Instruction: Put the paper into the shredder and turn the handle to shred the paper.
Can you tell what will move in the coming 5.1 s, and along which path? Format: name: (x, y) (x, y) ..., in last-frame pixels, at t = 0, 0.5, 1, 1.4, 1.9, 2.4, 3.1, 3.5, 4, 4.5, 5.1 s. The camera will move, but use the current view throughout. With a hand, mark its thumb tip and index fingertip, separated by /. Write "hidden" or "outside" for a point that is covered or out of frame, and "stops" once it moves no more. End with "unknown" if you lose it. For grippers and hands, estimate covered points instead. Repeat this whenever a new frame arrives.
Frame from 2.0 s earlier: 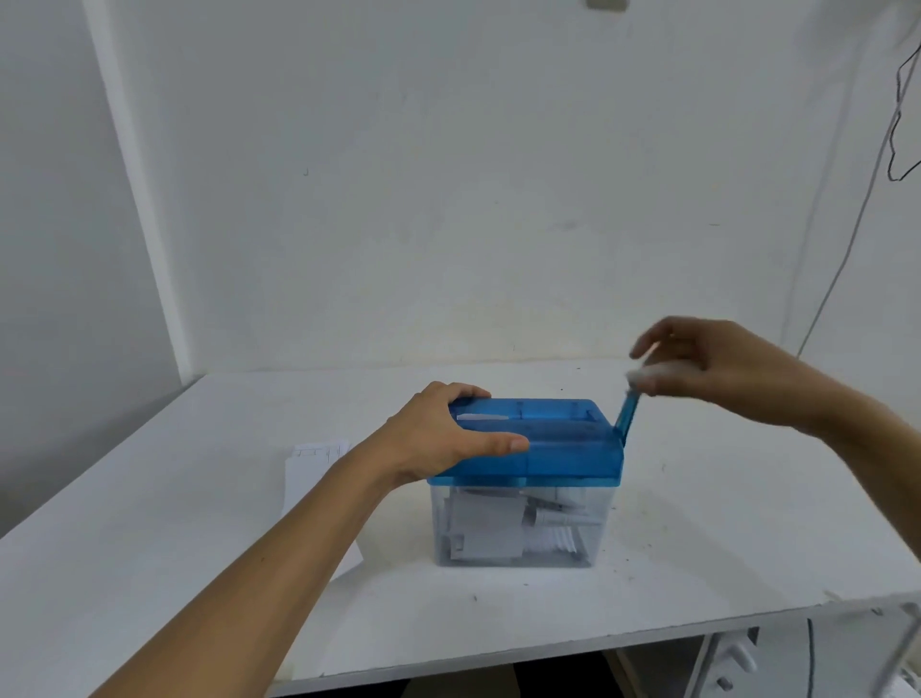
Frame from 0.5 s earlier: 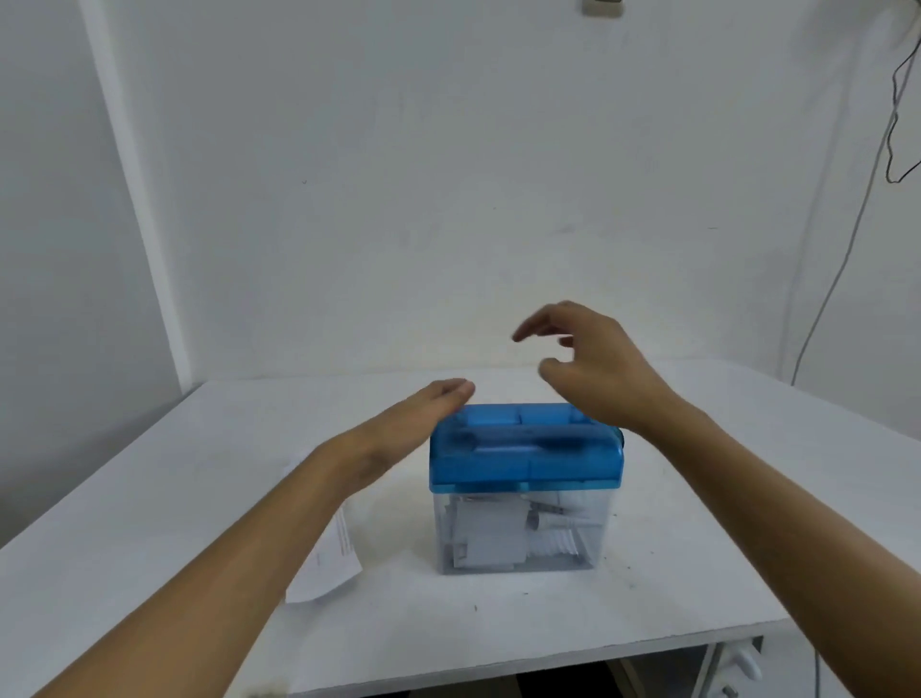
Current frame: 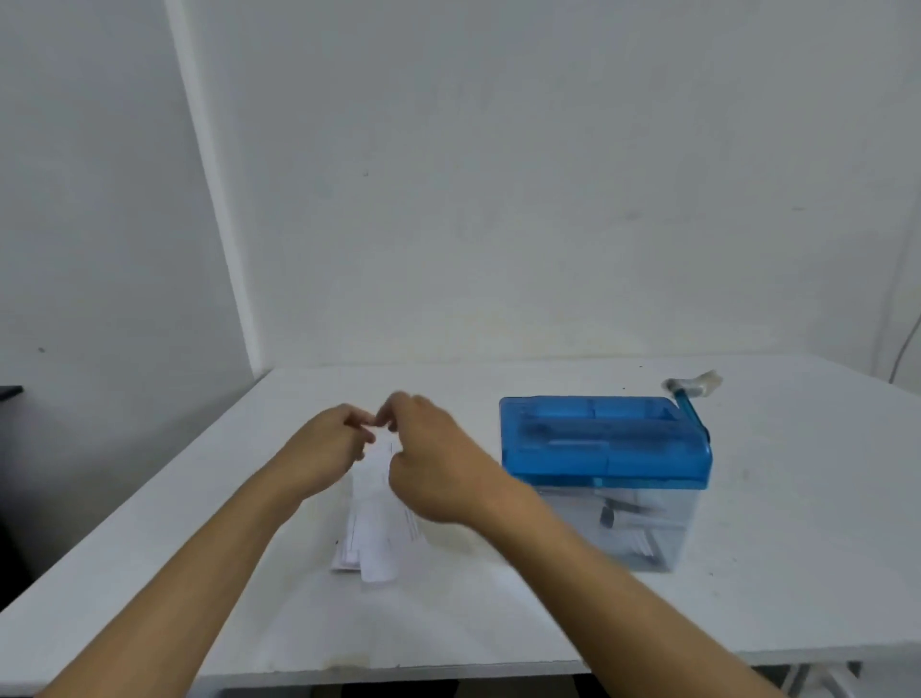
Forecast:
shredder crank handle: (686, 394) (686, 394) (686, 394) (686, 394) (686, 394) (686, 394) (686, 394) (686, 394) (686, 394) (686, 394) (693, 440)
paper strips with form print: (380, 511) (384, 494) (392, 485) (382, 459) (360, 439) (527, 281) (687, 365) (679, 370) (685, 372) (689, 376) (686, 387)
left hand: (352, 443)/(377, 427) (365, 492)/(350, 478) (352, 479)/(349, 499) (342, 465)/(351, 486) (350, 442)/(373, 437) (457, 281)/(478, 294) (616, 395)/(613, 390) (606, 406)/(604, 400) (611, 404)/(603, 408) (609, 392)/(606, 397) (608, 400)/(602, 394)
right hand: (405, 457)/(382, 424) (398, 497)/(418, 490) (426, 465)/(425, 471) (412, 447)/(410, 453) (368, 442)/(384, 406) (492, 350)/(486, 363) (643, 390)/(633, 379) (644, 398)/(642, 392) (652, 401)/(657, 403) (723, 408)/(675, 355) (643, 488)/(633, 434)

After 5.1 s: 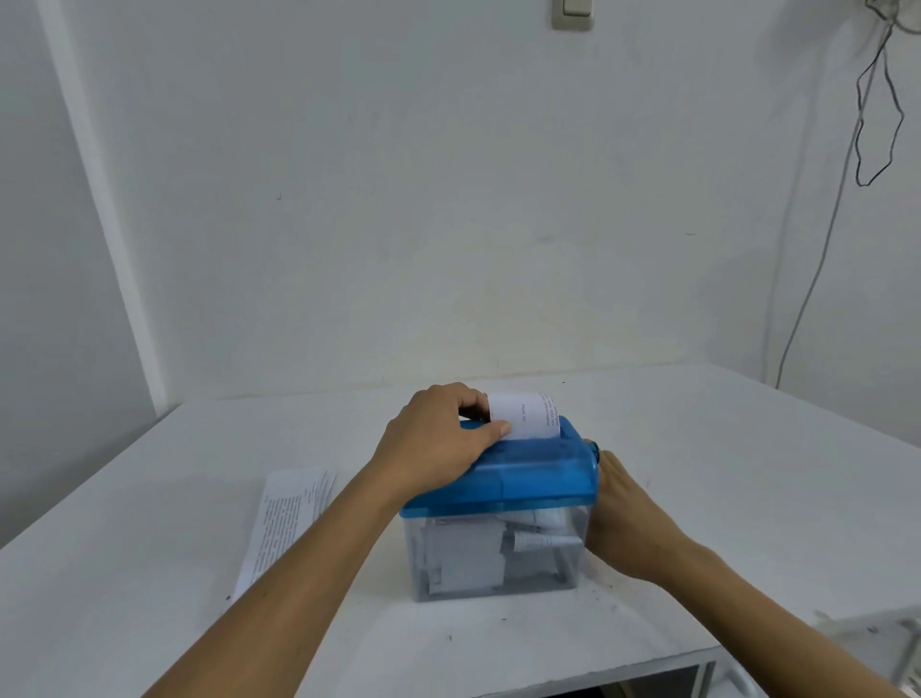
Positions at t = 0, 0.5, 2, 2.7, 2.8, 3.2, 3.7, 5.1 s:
shredder crank handle: (594, 455) (600, 523) (618, 539) (598, 425) (596, 426) (613, 525) (623, 449) (621, 431)
left hand: (508, 422)/(501, 417) (558, 473)/(511, 430) (568, 477)/(528, 422) (565, 478)/(522, 418) (565, 475)/(522, 419) (568, 468)/(516, 425) (565, 473)/(517, 429) (563, 475)/(516, 423)
right hand: (550, 505)/(540, 453) (577, 560)/(582, 541) (618, 474)/(613, 536) (576, 380)/(588, 395) (581, 384)/(592, 412) (612, 477)/(618, 546) (605, 407)/(620, 453) (608, 411)/(645, 454)

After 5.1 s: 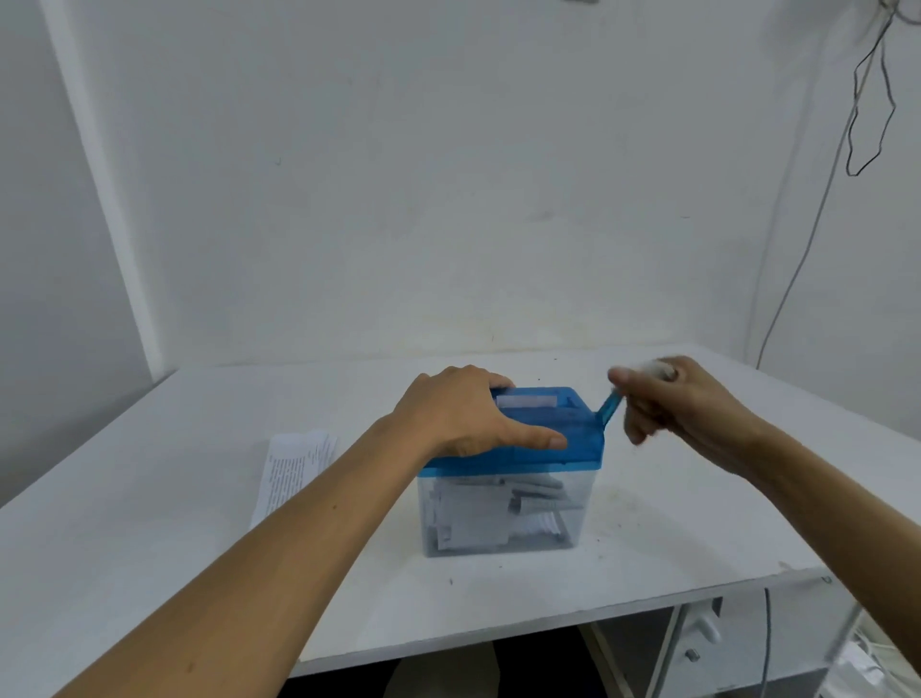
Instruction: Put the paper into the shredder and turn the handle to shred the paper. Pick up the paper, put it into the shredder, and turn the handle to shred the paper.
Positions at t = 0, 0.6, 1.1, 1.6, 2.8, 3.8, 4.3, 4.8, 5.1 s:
shredder crank handle: (617, 394) (598, 477) (602, 379) (584, 386) stops
paper strips with dense text: (288, 476) (288, 476) (288, 476) hidden (296, 490) (291, 466) (275, 371) (455, 292) (528, 362)
left hand: (561, 436)/(515, 390) (562, 433)/(514, 387) (561, 435)/(515, 387) (518, 342)/(499, 366) (270, 491)/(261, 473) (270, 477)/(283, 486) (256, 375)/(277, 361) (444, 288)/(459, 316) (520, 367)/(516, 360)
right hand: (605, 376)/(638, 416) (585, 442)/(577, 482) (587, 346)/(600, 366) (518, 329)/(501, 321) (300, 488)/(330, 479) (302, 466)/(303, 451) (291, 388)/(291, 365) (468, 315)/(464, 331) (536, 359)/(529, 353)

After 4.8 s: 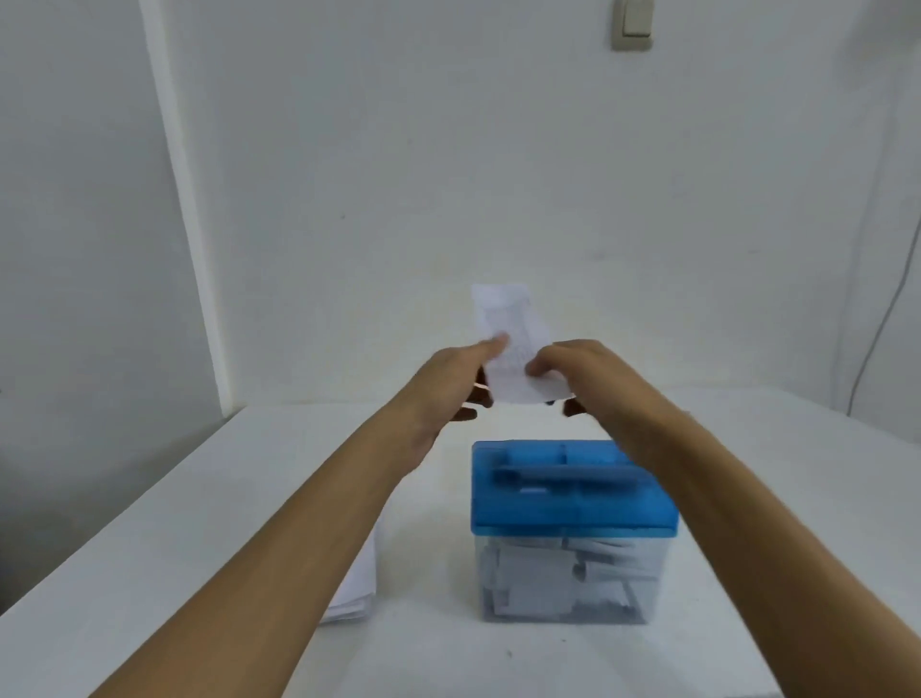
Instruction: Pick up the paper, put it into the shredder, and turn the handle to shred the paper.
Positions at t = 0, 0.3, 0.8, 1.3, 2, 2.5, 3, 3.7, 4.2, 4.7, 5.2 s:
shredder crank handle: (653, 443) (653, 443) (653, 443) (653, 455) (674, 548) (700, 493) (696, 476) (677, 489) (720, 494) (657, 450) (683, 545)
paper strips with dense text: (515, 345) (591, 416) (607, 428) (603, 434) (603, 447) stops
left hand: (502, 339)/(516, 367) (581, 420)/(576, 411) (593, 447)/(586, 440) (592, 445)/(586, 435) (637, 497)/(565, 462) (634, 500)/(567, 470) (639, 499)/(580, 448) (646, 493)/(583, 445) (643, 497)/(591, 443) (640, 490)/(583, 437) (641, 488)/(592, 445)
right hand: (527, 367)/(523, 383) (599, 411)/(590, 405) (612, 447)/(608, 434) (650, 506)/(627, 429) (652, 564)/(651, 543) (651, 471)/(713, 503) (666, 364)/(704, 411) (658, 475)/(647, 509) (683, 491)/(738, 517) (621, 387)/(635, 432) (668, 520)/(678, 569)

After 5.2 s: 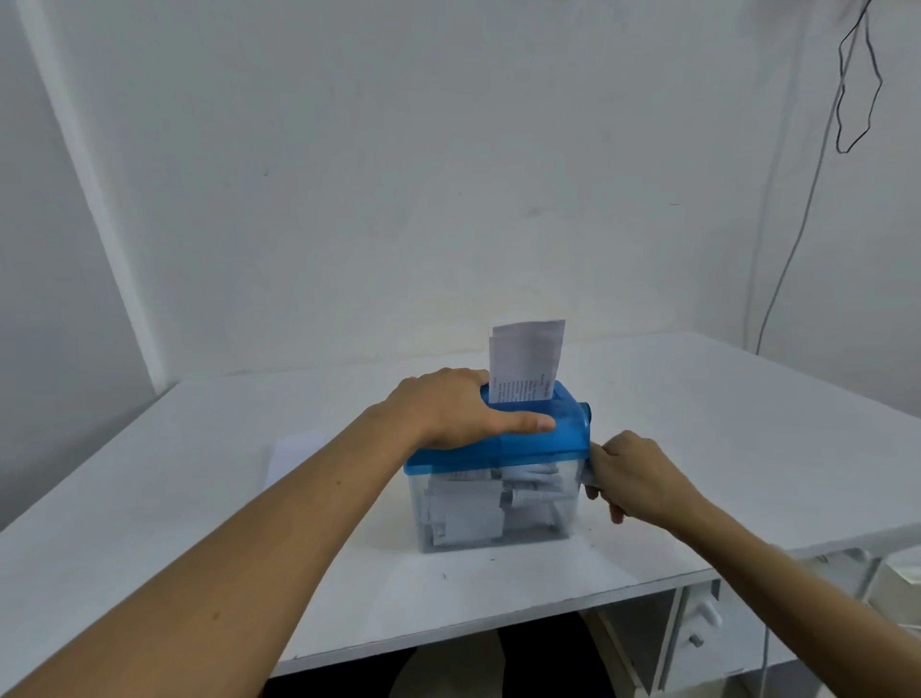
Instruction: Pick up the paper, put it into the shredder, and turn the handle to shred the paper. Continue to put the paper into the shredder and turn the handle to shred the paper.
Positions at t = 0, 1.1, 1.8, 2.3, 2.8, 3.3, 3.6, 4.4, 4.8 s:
shredder crank handle: (587, 463) (594, 420) (596, 385) (586, 405) (611, 405) (575, 382) stops
blank white paper strips: (292, 456) (292, 456) (292, 456) (292, 456) (292, 456) (292, 456) (292, 456) (276, 493) (279, 467)
left hand: (553, 418)/(518, 387) (557, 423)/(519, 392) (556, 428)/(514, 383) (556, 426)/(519, 390) (556, 427)/(519, 388) (539, 348)/(519, 364) (381, 309)/(396, 334) (256, 494)/(265, 477) (254, 482)/(264, 470)
right hand: (585, 448)/(592, 488) (570, 443)/(581, 453) (562, 342)/(596, 369) (553, 385)/(575, 412) (602, 374)/(618, 416) (534, 347)/(538, 339) (435, 330)/(434, 323) (266, 503)/(330, 483) (310, 468)/(327, 461)

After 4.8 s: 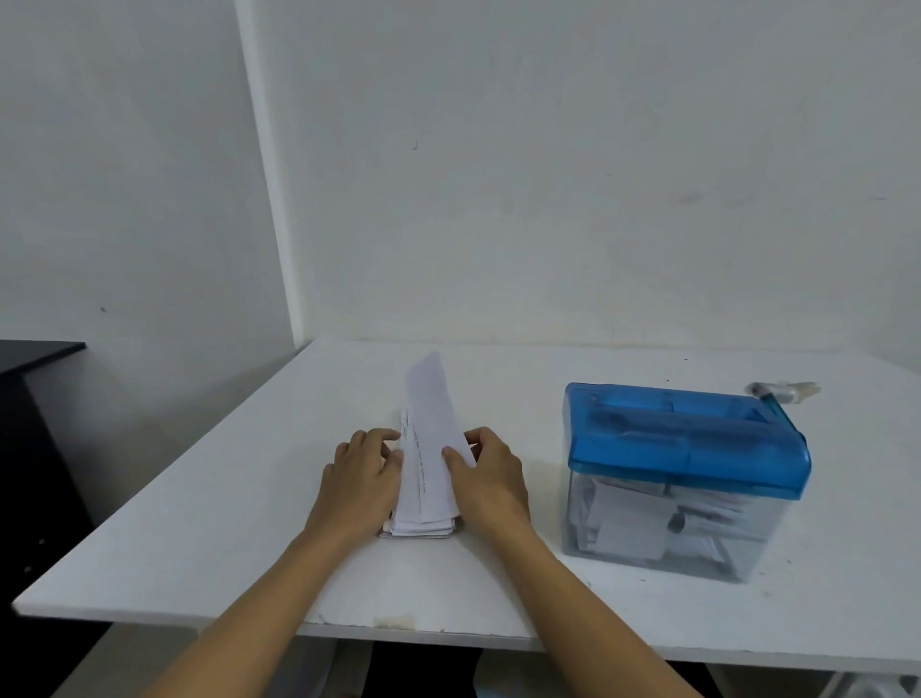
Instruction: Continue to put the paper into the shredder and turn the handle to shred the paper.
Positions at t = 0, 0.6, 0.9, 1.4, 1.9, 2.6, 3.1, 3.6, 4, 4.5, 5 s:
shredder crank handle: (773, 397) (773, 397) (773, 397) (773, 397) (773, 397) (788, 450) (847, 453) (798, 404) (785, 440) (860, 488) (785, 406)
blank white paper strips: (433, 439) (514, 273) (668, 277) (747, 371) (745, 386) (732, 394) stops
left hand: (392, 447)/(399, 436) (469, 297)/(475, 322) (633, 277)/(625, 281) (700, 387)/(699, 368) (703, 400)/(701, 395) (764, 452)/(689, 392) (769, 460)/(672, 424) (776, 460)/(683, 408) (775, 456)/(680, 413) (779, 459)/(697, 403) (786, 459)/(700, 403)
right hand: (447, 443)/(460, 438) (514, 321)/(501, 339) (658, 286)/(630, 294) (735, 386)/(716, 372) (827, 408)/(775, 357) (717, 499)/(710, 458) (806, 491)/(877, 494) (755, 337)/(779, 370) (732, 439)/(754, 461) (814, 451)/(834, 509) (755, 356)/(763, 374)

